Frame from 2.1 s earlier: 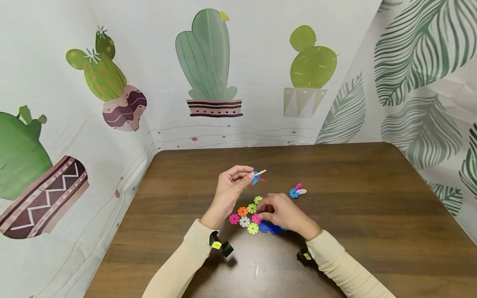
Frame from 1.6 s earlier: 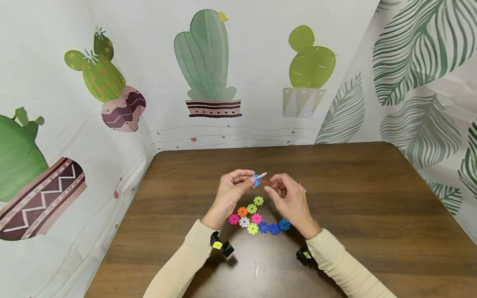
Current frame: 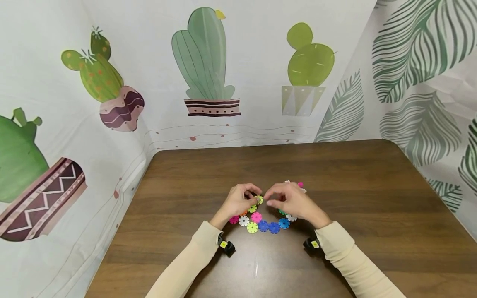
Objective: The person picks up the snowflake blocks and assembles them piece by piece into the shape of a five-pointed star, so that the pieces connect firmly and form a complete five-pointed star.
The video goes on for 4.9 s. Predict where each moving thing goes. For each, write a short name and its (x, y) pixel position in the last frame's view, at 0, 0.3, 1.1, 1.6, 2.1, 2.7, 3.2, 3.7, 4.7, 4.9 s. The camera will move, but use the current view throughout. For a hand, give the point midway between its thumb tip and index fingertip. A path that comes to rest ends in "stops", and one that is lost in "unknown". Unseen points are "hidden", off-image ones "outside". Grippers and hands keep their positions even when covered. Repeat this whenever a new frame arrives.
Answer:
pink snowflake block: (256, 218) (256, 218) (258, 213) (262, 213) (265, 198) (269, 187) (270, 188) (269, 190) stops
right hand: (268, 202) (260, 214) (258, 213) (262, 215) (264, 199) (268, 189) (269, 191) (269, 192) (273, 194) (277, 196)

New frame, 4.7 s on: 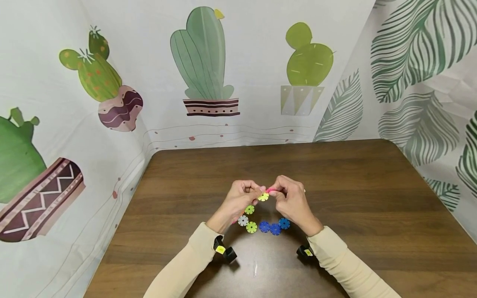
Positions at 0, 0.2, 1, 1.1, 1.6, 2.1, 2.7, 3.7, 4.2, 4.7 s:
neon yellow snowflake block: (263, 196) (264, 197) (264, 197) (264, 195) (264, 193) (260, 186) (258, 183) stops
pink snowflake block: (271, 190) (271, 191) (270, 191) (271, 190) (271, 189) (268, 182) (264, 177) (266, 179) (265, 176) (263, 175)
neon yellow snowflake block: (251, 227) (251, 227) (251, 227) (251, 227) (251, 227) (251, 227) (251, 227) (252, 228) (254, 228) (261, 202)
left hand: (265, 192) (265, 193) (267, 193) (267, 191) (266, 189) (261, 182) (258, 178) stops
right hand: (272, 193) (276, 195) (273, 194) (272, 193) (273, 192) (270, 188) (252, 223) (254, 230) (254, 231) (260, 203)

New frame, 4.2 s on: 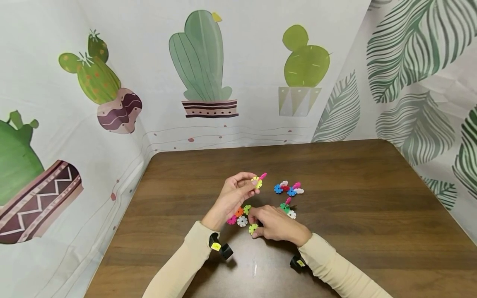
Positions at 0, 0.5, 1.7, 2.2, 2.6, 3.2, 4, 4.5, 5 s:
neon yellow snowflake block: (253, 228) (260, 202) (267, 183) (267, 183) (267, 183) (266, 184) (268, 185) stops
left hand: (257, 180) (256, 180) (260, 183) (259, 184) (259, 183) (259, 183) (262, 186) (267, 183) (271, 188)
right hand: (253, 232) (259, 204) (269, 185) (269, 186) (270, 186) (269, 188) stops

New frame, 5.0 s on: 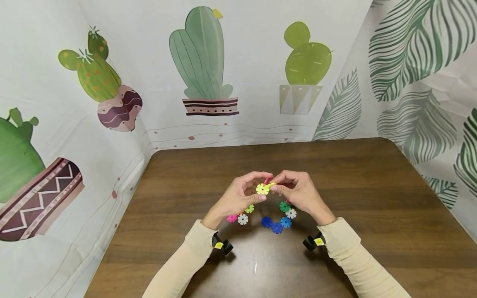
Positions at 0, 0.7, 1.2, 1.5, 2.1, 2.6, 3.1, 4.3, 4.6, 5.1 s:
neon yellow snowflake block: (262, 189) (284, 179) (276, 198) stops
pink snowflake block: (267, 180) (289, 172) (278, 189) stops
neon yellow snowflake block: (271, 185) (292, 177) (282, 194) (284, 198) (283, 198) (283, 198) (283, 198) hidden hidden hidden
pink snowflake block: (232, 218) (232, 218) (232, 218) (233, 217) (233, 214) (233, 210) (241, 205) (254, 204) (256, 205) (258, 206)
white snowflake block: (291, 213) (291, 213) (291, 213) (291, 213) (290, 213) (296, 214) (292, 208) (269, 202) stops
left hand: (271, 186) (249, 189) (237, 207) (234, 215) (234, 216) (235, 213) (242, 206) (253, 203) (256, 203) (257, 205)
right hand: (272, 188) (293, 181) (283, 195) (286, 195) (296, 214) (298, 215) (293, 208) (273, 206) stops

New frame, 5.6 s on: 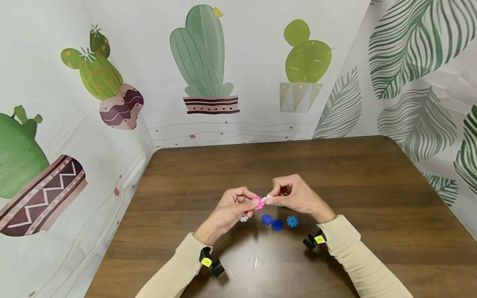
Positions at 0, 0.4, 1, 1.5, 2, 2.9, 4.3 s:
pink snowflake block: (259, 203) (259, 203) (252, 196) (247, 192) (249, 193) (249, 193) (253, 197)
white snowflake block: (267, 199) (267, 199) (260, 192) (255, 187) (257, 188) (255, 186) (259, 190)
dark blue snowflake block: (267, 219) (267, 219) (267, 219) (266, 219) (266, 218) (264, 199) (261, 196)
left hand: (258, 202) (259, 203) (251, 195) (247, 191) (248, 192) (249, 193) (252, 198)
right hand: (273, 203) (273, 205) (271, 203) (266, 223) (265, 221) (263, 200) (266, 201)

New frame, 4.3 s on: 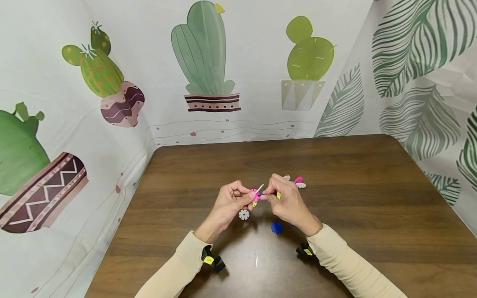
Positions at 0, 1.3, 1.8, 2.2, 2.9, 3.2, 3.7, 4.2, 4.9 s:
pink snowflake block: (254, 195) (245, 187) (258, 189) (264, 190) stops
white snowflake block: (260, 188) (250, 180) (267, 189) stops
dark blue snowflake block: (262, 194) (255, 186) (264, 195) stops
left hand: (253, 196) (246, 187) (261, 186) (265, 188) (243, 197) (243, 201) (243, 203) (243, 204) (267, 189)
right hand: (267, 199) (281, 174) (295, 164) (298, 164) (288, 192) (292, 210) (293, 219) stops

